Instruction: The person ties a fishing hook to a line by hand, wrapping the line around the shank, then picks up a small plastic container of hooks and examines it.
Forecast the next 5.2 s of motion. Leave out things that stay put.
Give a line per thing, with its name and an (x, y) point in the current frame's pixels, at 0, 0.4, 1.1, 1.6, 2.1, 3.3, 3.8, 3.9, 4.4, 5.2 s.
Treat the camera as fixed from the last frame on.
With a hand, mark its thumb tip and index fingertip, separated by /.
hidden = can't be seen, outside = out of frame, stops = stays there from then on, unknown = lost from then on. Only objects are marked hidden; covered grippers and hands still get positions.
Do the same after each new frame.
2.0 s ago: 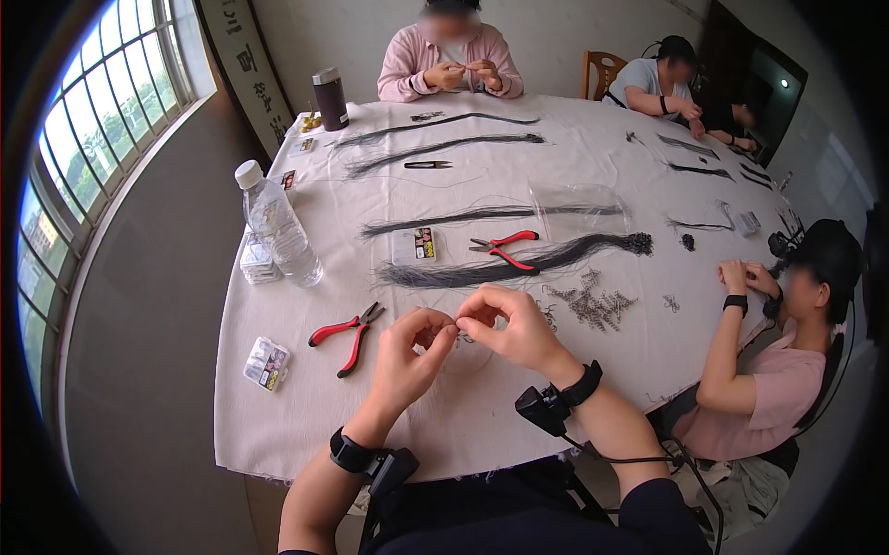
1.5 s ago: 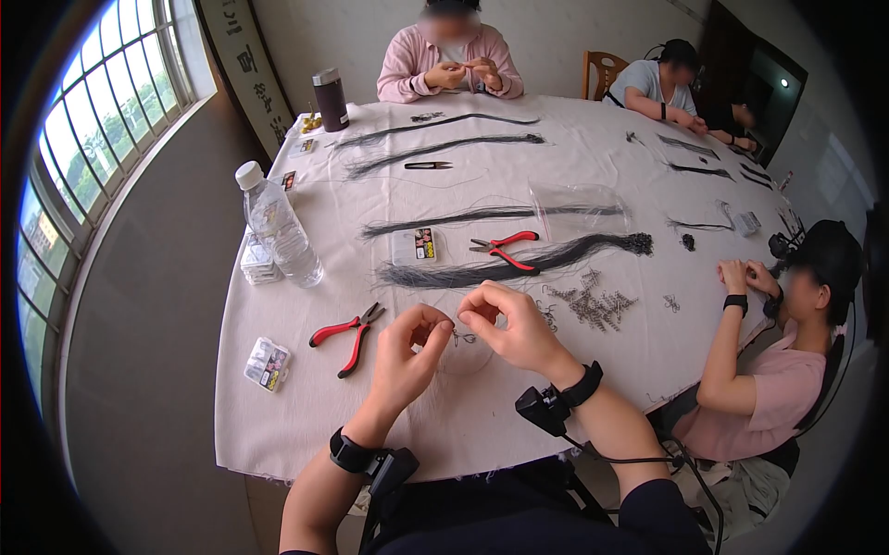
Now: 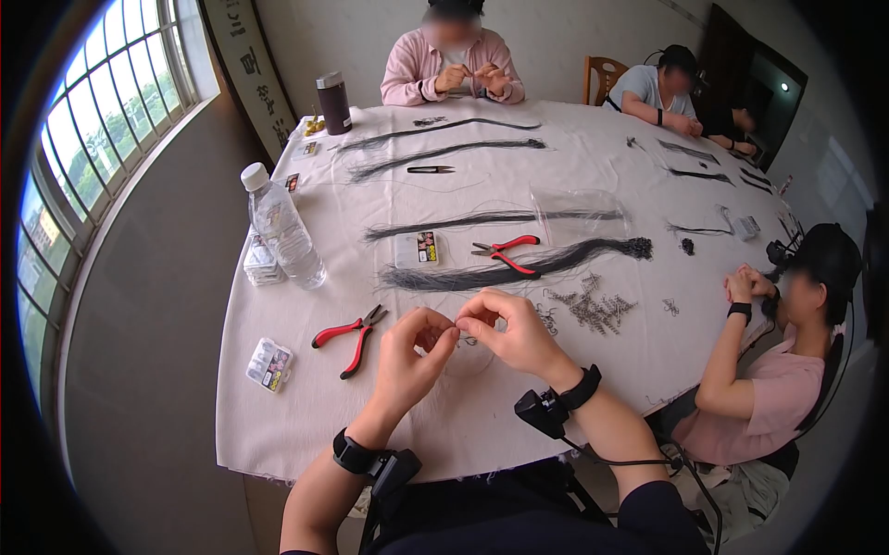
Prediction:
left hand: (453, 332)/(449, 331) (454, 331)/(450, 330) (448, 323)/(446, 327) (453, 327)/(450, 327) (436, 316)/(436, 318) (449, 324)/(447, 322) stops
right hand: (461, 324)/(461, 318) (462, 321)/(463, 319) (460, 322)/(464, 319) (462, 326)/(459, 326) (453, 342)/(453, 333) (465, 314)/(463, 313) (459, 323)/(459, 317) (459, 323)/(459, 317) (460, 318)/(462, 315) (467, 309)/(482, 315)

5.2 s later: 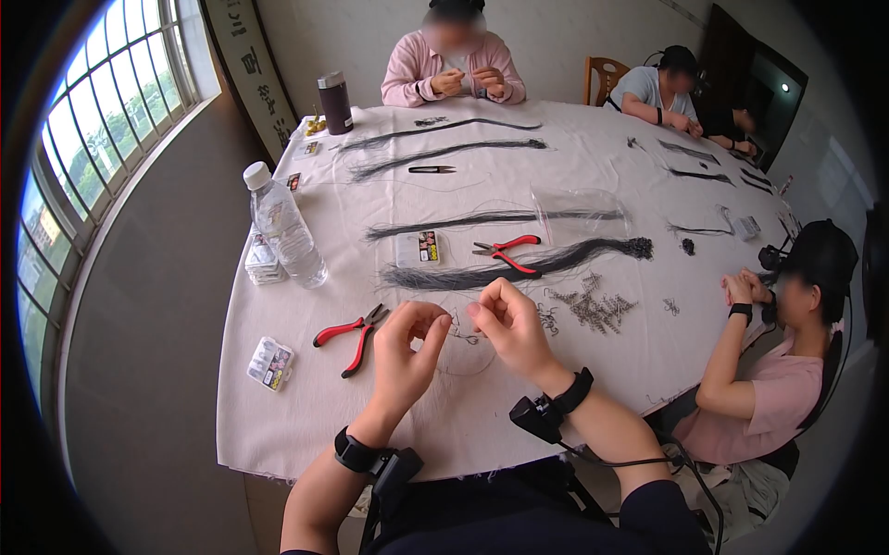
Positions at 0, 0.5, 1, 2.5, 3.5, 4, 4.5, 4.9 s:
right hand: (469, 307)/(483, 314) (458, 323)/(451, 320) (459, 322)/(459, 322) (464, 317)/(463, 323) (469, 311)/(467, 313) (464, 314)/(455, 322) (461, 330)/(443, 329) (466, 313)/(460, 320)

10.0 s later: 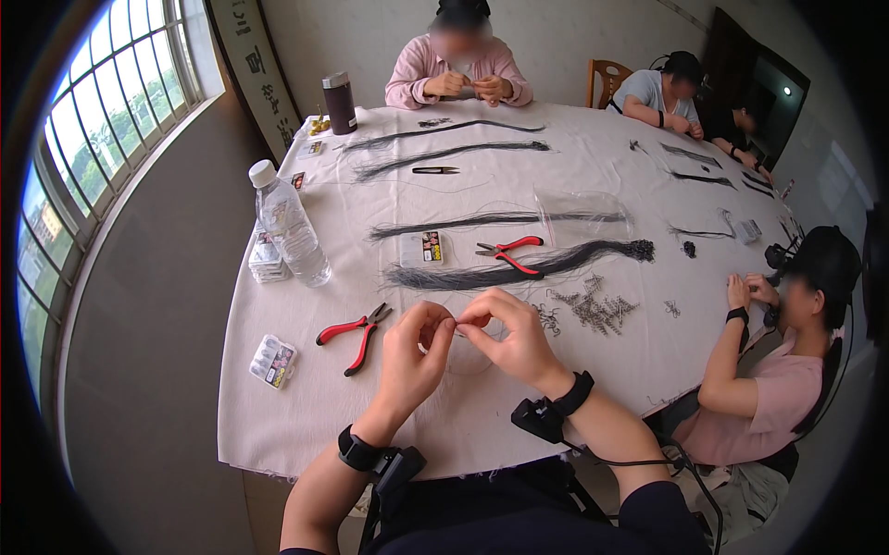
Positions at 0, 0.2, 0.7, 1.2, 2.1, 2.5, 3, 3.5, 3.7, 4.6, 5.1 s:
right hand: (463, 327)/(466, 320) (464, 327)/(467, 319) (465, 324)/(468, 317) (465, 324)/(468, 316) (466, 324)/(457, 323) (470, 316)/(466, 319) stops

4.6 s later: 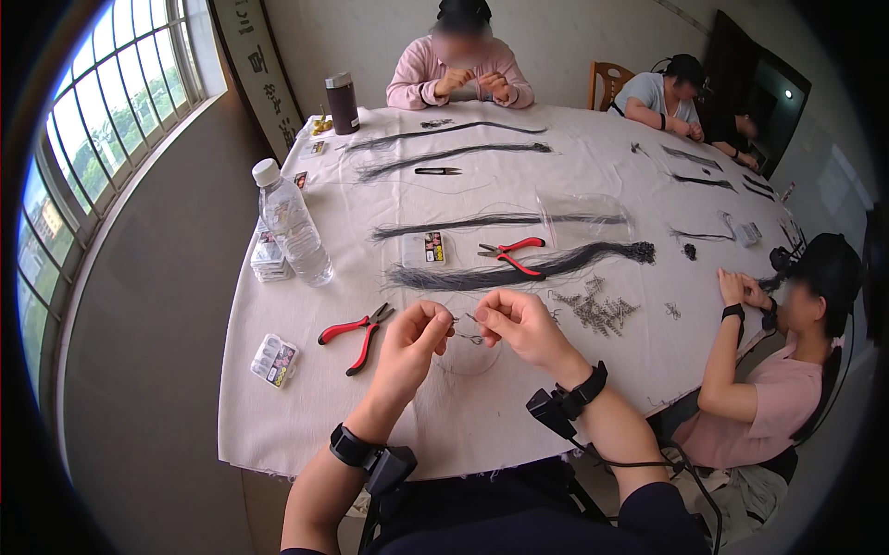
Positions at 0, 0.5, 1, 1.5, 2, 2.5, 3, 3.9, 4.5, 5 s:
left hand: (446, 314)/(449, 320) (458, 320)/(461, 327) (452, 316)/(455, 322) (435, 310)/(444, 316) (449, 317)/(447, 315) (455, 320)/(451, 321) (451, 319)/(446, 320) (457, 324)/(456, 320) stops

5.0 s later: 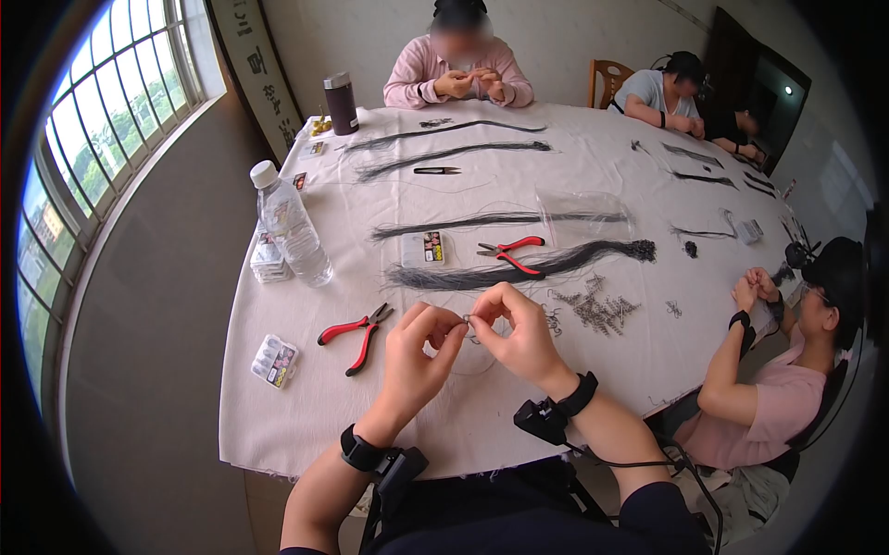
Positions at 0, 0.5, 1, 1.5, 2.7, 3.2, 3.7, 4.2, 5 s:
left hand: (460, 330)/(456, 327) (461, 330)/(460, 325) (457, 323)/(455, 323) (456, 323)/(454, 324) (464, 329)/(466, 324) (463, 330)/(460, 318) (456, 326)/(458, 322) (458, 327)/(460, 322) (442, 309)/(441, 308)
right hand: (474, 321)/(480, 314) (481, 311)/(483, 301) (482, 309)/(482, 297) (473, 322)/(463, 314) (476, 319)/(473, 314) (479, 314)/(479, 309) (480, 313)/(480, 309) (489, 302)/(489, 298) (471, 326)/(468, 315)

